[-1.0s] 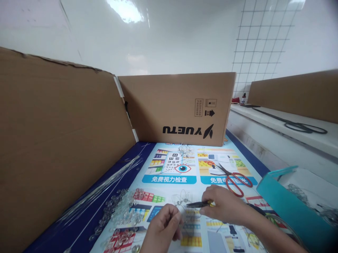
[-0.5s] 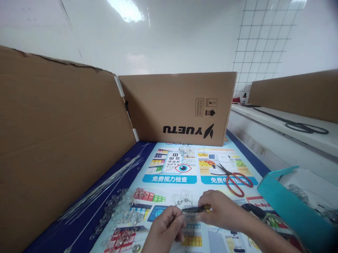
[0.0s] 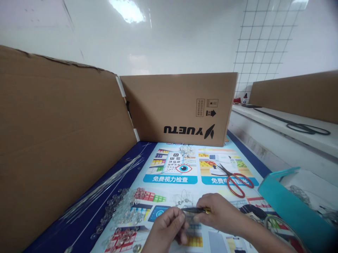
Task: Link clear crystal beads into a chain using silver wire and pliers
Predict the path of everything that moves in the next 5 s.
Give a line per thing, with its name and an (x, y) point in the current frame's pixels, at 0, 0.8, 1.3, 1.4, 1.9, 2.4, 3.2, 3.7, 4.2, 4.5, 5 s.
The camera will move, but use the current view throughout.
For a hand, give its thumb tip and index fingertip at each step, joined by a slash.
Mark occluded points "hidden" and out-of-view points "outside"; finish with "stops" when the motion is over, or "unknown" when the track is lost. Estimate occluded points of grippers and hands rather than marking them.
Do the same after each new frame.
needle-nose pliers: (199, 210) (202, 196) (197, 195) (197, 195) (196, 194) (196, 195) (196, 196) (196, 197) (196, 198) (196, 198) (194, 196)
crystal bead and silver wire chain: (184, 209) (185, 214) (185, 215) stops
left hand: (186, 213)/(184, 225) (173, 204)/(175, 208) (180, 203)/(186, 199) (180, 203)/(186, 199) (179, 205)/(184, 200) (179, 203)/(183, 203) (180, 204)/(185, 203) (180, 205)/(184, 203) (178, 205)/(183, 204) stops
right hand: (198, 219)/(202, 218) (203, 199)/(206, 198) (199, 198)/(202, 197) (199, 198)/(202, 198) (198, 197)/(201, 197) (199, 198)/(201, 198) (199, 197)/(201, 198) (199, 198)/(202, 199) (199, 202)/(202, 201) (199, 202)/(202, 200) (198, 199)/(200, 199)

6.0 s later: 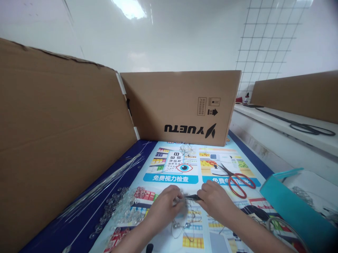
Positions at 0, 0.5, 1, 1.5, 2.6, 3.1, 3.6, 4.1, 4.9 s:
needle-nose pliers: (196, 197) (197, 198) (204, 198) (199, 202) (197, 203) stops
crystal bead and silver wire chain: (185, 217) (185, 217) (183, 219) (183, 221) (183, 222) (183, 224) stops
left hand: (179, 202)/(183, 201) (186, 196)/(191, 200) (183, 195)/(187, 200) (184, 198)/(188, 202) (184, 197)/(185, 200) stops
right hand: (199, 202)/(202, 200) (199, 201)/(202, 200) (206, 202)/(210, 202) (200, 205)/(203, 203) (202, 204)/(203, 203) (204, 201)/(204, 206) (204, 204)/(203, 206) stops

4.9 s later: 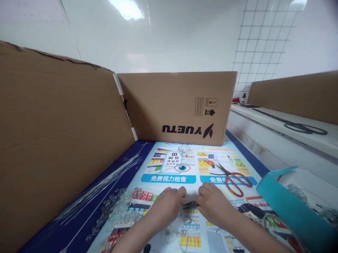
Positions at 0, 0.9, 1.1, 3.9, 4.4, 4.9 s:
needle-nose pliers: (194, 204) (197, 200) (197, 202) (200, 193) stops
crystal bead and silver wire chain: (181, 226) (177, 225) (176, 225) (175, 222) stops
right hand: (199, 205)/(201, 205) (202, 200)/(204, 201) (201, 202)/(203, 203) (200, 195)/(202, 192) stops

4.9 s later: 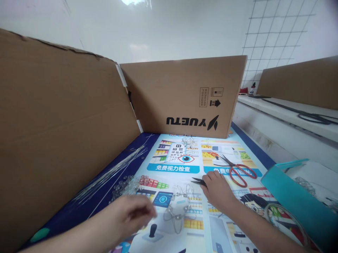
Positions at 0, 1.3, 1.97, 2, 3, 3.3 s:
left hand: (161, 206)/(162, 209) (190, 194)/(191, 194) (182, 195)/(188, 193) (181, 195)/(188, 192) (178, 189)/(185, 195) (178, 188)/(185, 194)

